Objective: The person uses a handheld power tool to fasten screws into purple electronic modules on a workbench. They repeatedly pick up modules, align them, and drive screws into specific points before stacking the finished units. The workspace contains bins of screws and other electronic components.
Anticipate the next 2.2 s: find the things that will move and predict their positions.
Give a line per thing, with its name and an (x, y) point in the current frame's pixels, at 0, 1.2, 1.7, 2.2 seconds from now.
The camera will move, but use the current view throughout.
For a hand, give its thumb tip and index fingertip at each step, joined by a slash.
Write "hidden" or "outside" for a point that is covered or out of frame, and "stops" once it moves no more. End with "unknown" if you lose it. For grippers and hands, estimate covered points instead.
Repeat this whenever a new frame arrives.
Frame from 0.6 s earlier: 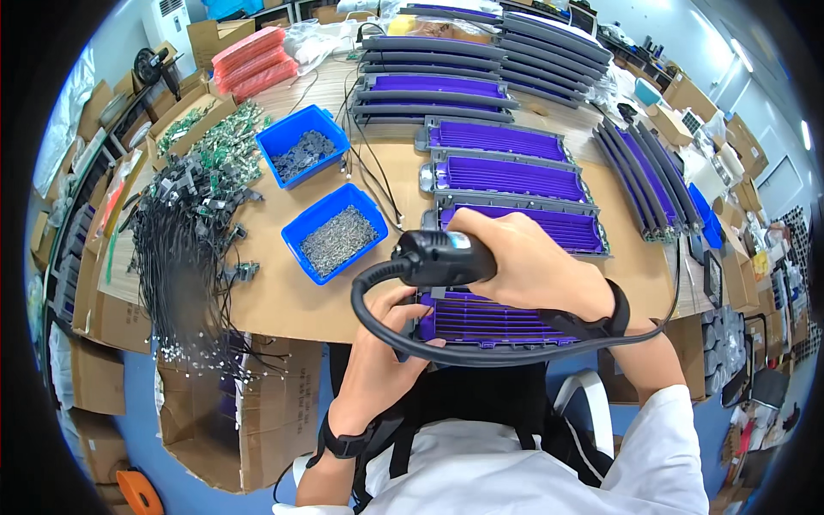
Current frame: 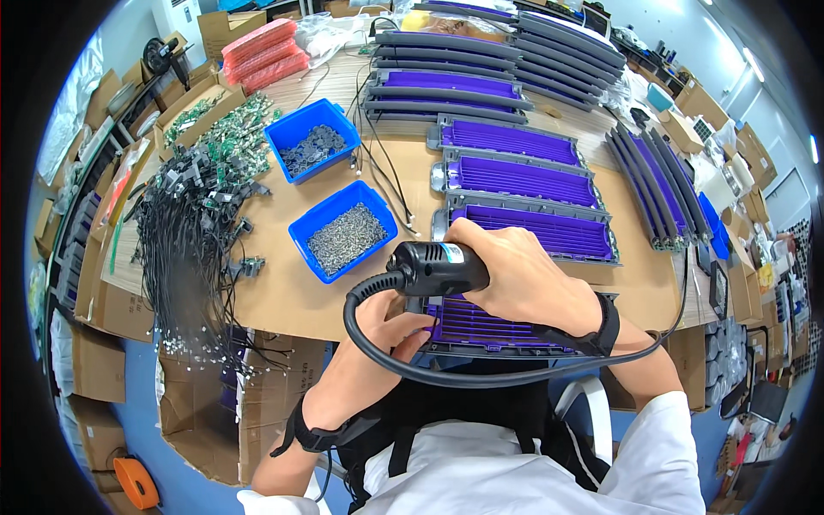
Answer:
black corded electric screwdriver: (439, 269) (443, 268) (433, 265) (410, 266)
left hand: (424, 339)/(428, 321) (433, 314)/(432, 288) (425, 317)/(425, 284) (407, 316)/(409, 283)
right hand: (465, 284)/(456, 246) (461, 291)/(462, 256) (460, 287)/(450, 257) (443, 289)/(424, 257)

